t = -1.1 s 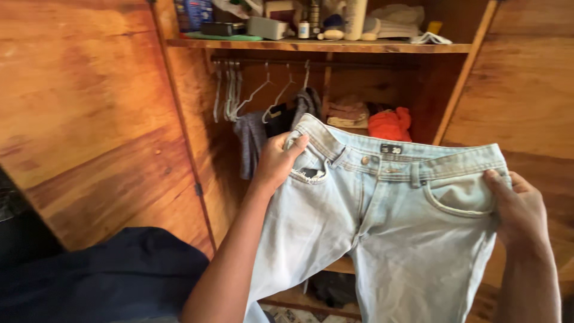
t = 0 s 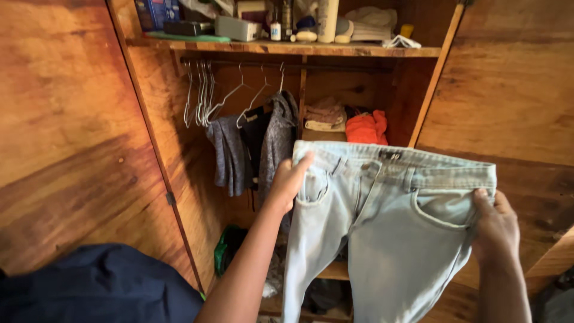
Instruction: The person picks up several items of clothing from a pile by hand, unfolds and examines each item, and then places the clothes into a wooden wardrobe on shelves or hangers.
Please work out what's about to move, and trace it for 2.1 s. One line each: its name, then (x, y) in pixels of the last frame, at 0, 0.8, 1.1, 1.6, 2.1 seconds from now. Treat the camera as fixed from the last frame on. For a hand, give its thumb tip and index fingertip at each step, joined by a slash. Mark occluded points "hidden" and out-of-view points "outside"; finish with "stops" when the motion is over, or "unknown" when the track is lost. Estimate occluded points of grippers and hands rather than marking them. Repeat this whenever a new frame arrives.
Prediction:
light blue jeans: (381, 224) (331, 216) (335, 223) (348, 222) (337, 216)
left hand: (310, 154)/(314, 165) (343, 173)/(344, 176) (331, 171)/(329, 167) (328, 158)/(330, 150) (302, 142)/(310, 133)
right hand: (481, 191)/(472, 188) (335, 203)/(342, 181) (344, 208)/(352, 182) (373, 255)/(386, 223) (371, 252)/(363, 244)

